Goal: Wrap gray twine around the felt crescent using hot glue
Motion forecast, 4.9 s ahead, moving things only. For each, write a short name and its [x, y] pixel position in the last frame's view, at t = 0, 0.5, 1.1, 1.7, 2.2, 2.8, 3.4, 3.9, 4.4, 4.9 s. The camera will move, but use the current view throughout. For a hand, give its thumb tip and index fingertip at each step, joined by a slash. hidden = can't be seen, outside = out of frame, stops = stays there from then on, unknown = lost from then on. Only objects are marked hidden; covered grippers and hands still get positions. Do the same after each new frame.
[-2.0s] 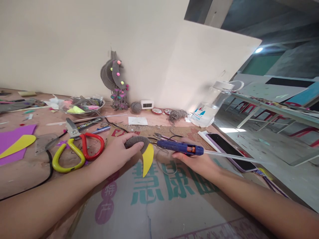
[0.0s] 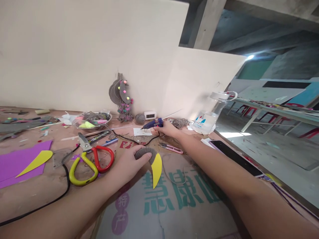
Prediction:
yellow felt crescent partly wrapped in gray twine: [156, 159] [155, 159] [157, 166] [157, 158] [160, 156] [157, 155] [156, 161] [153, 156] stops
gray twine strand: [172, 178] [172, 178] [172, 174] [171, 171] [175, 179] [172, 161] [168, 165] [172, 147] [184, 145] [188, 146]
left hand: [150, 153]/[151, 154] [151, 153]/[151, 154] [153, 160]/[153, 163] [152, 152]/[151, 152] [152, 153]/[150, 142] [150, 150]/[149, 157] [153, 154]/[151, 159] [148, 149]/[146, 157] [150, 149]/[147, 158] [152, 151]/[150, 157]
right hand: [155, 127]/[156, 125] [169, 137]/[166, 134] [164, 154]/[164, 158] [171, 152]/[169, 150] [166, 161]/[168, 162] [173, 156]/[175, 151] [168, 151]/[164, 159] [187, 132]/[184, 138] [185, 135]/[185, 136] [189, 128]/[188, 132]

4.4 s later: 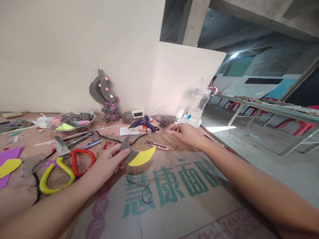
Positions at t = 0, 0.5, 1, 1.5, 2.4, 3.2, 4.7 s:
blue hot glue gun: [143, 123] [143, 123] [143, 123] [143, 123] [143, 123] [143, 123] [164, 158]
gray twine strand: [169, 141] [173, 142] [188, 159] [174, 163] [200, 166] [173, 192] [173, 192]
right hand: [170, 132]/[171, 132] [174, 124]/[173, 128] [206, 108]/[201, 112] [167, 134]/[167, 132] [217, 119]/[216, 124] [155, 128]/[155, 118] [158, 166]/[161, 161]

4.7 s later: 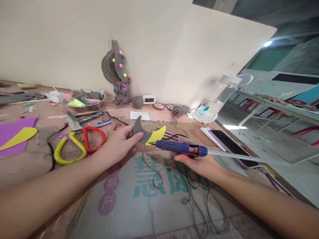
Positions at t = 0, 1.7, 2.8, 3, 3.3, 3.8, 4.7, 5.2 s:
blue hot glue gun: [181, 148] [179, 150] [181, 146] [181, 146] [181, 144] [183, 143] [189, 134] [166, 98]
left hand: [144, 133]/[138, 141] [145, 135]/[145, 138] [145, 135]/[144, 138] [145, 135]/[144, 138] [146, 135]/[144, 139] [146, 136]/[142, 140] [145, 134]/[144, 138] [146, 134]/[145, 139]
right hand: [173, 155]/[175, 150] [171, 157]/[174, 153] [173, 153]/[173, 147] [173, 152]/[173, 147] [174, 150]/[173, 146] [175, 149]/[173, 143] [181, 139]/[180, 140] [164, 105]/[163, 103]

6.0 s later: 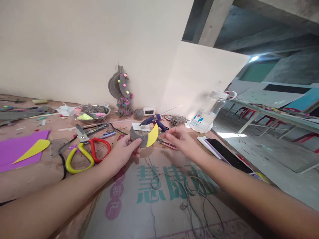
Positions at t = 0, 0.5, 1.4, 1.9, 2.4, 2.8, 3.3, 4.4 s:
yellow felt crescent partly wrapped in gray twine: [147, 140] [147, 142] [152, 154] [152, 155] [153, 155] [154, 157] [152, 159] [149, 155]
gray twine strand: [186, 186] [149, 158] [181, 192] [181, 189] [184, 187] stops
left hand: [143, 139]/[139, 145] [144, 141]/[142, 144] [154, 163]/[155, 151] [154, 162]/[152, 153] [155, 163]/[152, 154] [155, 165]/[153, 155] [148, 151]/[154, 150] [143, 142]/[146, 132]
right hand: [166, 134]/[166, 136] [151, 163]/[149, 170] [159, 150]/[156, 151] [162, 144]/[163, 149] [164, 148]/[162, 150] [162, 149]/[162, 152] [160, 151]/[161, 154] [156, 157]/[159, 159]

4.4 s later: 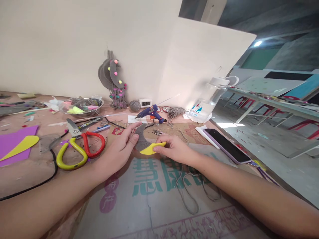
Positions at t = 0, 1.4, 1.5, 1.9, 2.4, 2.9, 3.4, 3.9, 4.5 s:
yellow felt crescent partly wrapped in gray twine: [145, 147] [148, 135] [147, 138] [135, 124] [137, 129] [138, 130] [143, 138] [143, 142] [145, 144]
gray twine strand: [181, 176] [182, 178] [182, 178] [182, 178] [181, 203] [183, 186] [183, 186] [182, 193] [181, 186]
left hand: [137, 134]/[141, 124] [138, 132]/[142, 133] [139, 133]/[140, 139] [126, 123]/[128, 129] [129, 125]/[130, 130] [128, 125]/[130, 132] [136, 131]/[134, 142] [143, 138]/[145, 131] [144, 140]/[144, 146]
right hand: [153, 149]/[156, 151] [157, 139]/[161, 143] [155, 142]/[159, 147] [155, 156]/[148, 149] [149, 201]/[128, 167] [158, 146]/[167, 150] [161, 134]/[153, 137] [151, 153]/[151, 152] [150, 146]/[150, 150]

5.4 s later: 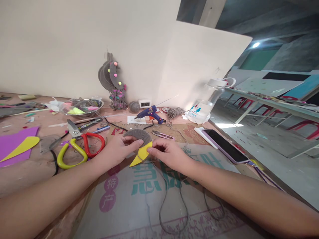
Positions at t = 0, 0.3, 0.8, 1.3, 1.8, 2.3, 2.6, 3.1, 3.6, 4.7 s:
yellow felt crescent partly wrapped in gray twine: [145, 145] [144, 144] [144, 148] [145, 151] [145, 151] [143, 152] [141, 154] stops
small pink thread snips: [163, 135] [163, 135] [163, 135] [163, 135] [158, 132] [153, 137] [149, 142] [147, 145] stops
left hand: [142, 141]/[140, 149] [143, 142]/[141, 149] [141, 137]/[141, 140] [143, 139]/[141, 145] [143, 141]/[142, 145] [140, 141]/[141, 143] [139, 143]/[140, 145] [140, 144]/[141, 146] stops
right hand: [148, 149]/[149, 154] [148, 149]/[149, 154] [148, 149]/[151, 155] [164, 135]/[161, 128] [166, 135]/[161, 132] [159, 141]/[156, 132] [157, 147]/[155, 140] [155, 150]/[152, 142] [155, 148]/[152, 142] [153, 151]/[152, 144]

